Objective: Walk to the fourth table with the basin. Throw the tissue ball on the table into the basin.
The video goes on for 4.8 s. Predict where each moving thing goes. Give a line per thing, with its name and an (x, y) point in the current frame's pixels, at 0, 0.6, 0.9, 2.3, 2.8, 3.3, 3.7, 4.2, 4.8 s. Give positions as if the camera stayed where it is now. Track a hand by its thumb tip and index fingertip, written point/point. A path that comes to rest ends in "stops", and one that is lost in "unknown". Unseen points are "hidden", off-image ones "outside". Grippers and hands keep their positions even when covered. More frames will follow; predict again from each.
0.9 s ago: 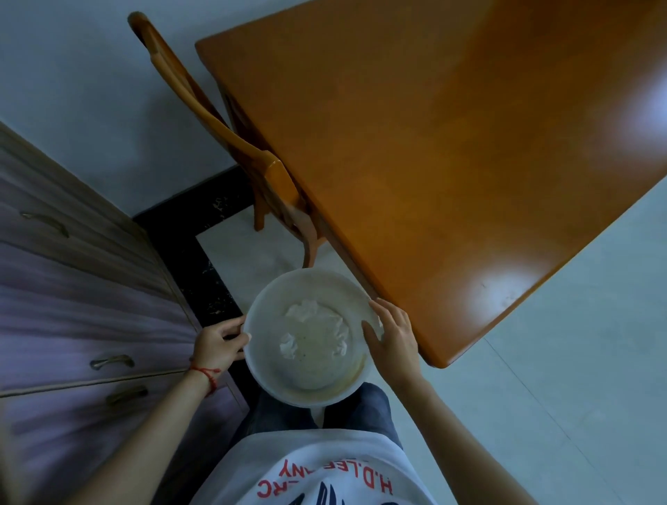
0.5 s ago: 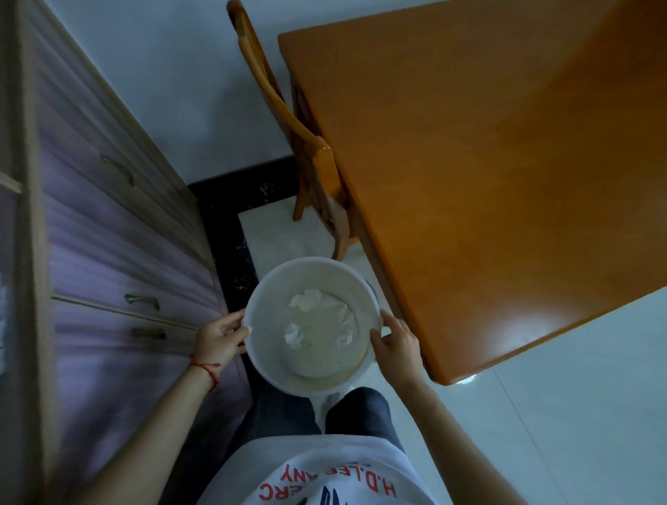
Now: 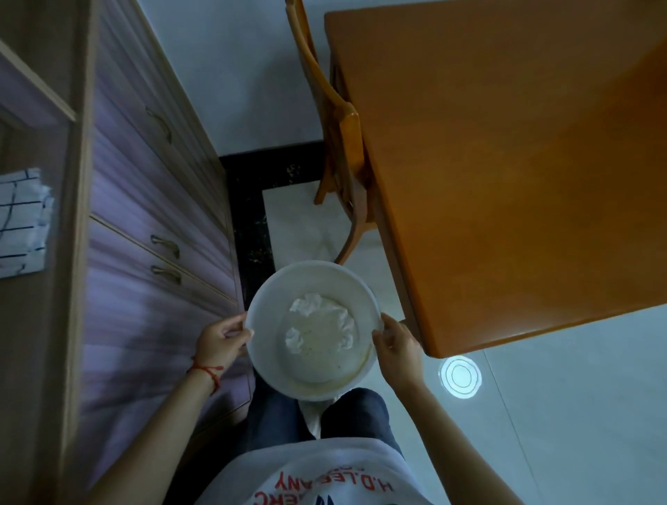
translucent plastic basin with tissues: (314, 331) (350, 400) (400, 447) outside outside outside outside outside outside
left hand: (252, 331)/(251, 311) (292, 372)/(297, 351) (344, 403)/(349, 381) outside outside outside outside outside outside
right hand: (376, 329)/(378, 314) (414, 430)/(423, 412) (464, 501)/(474, 482) outside outside outside outside outside outside

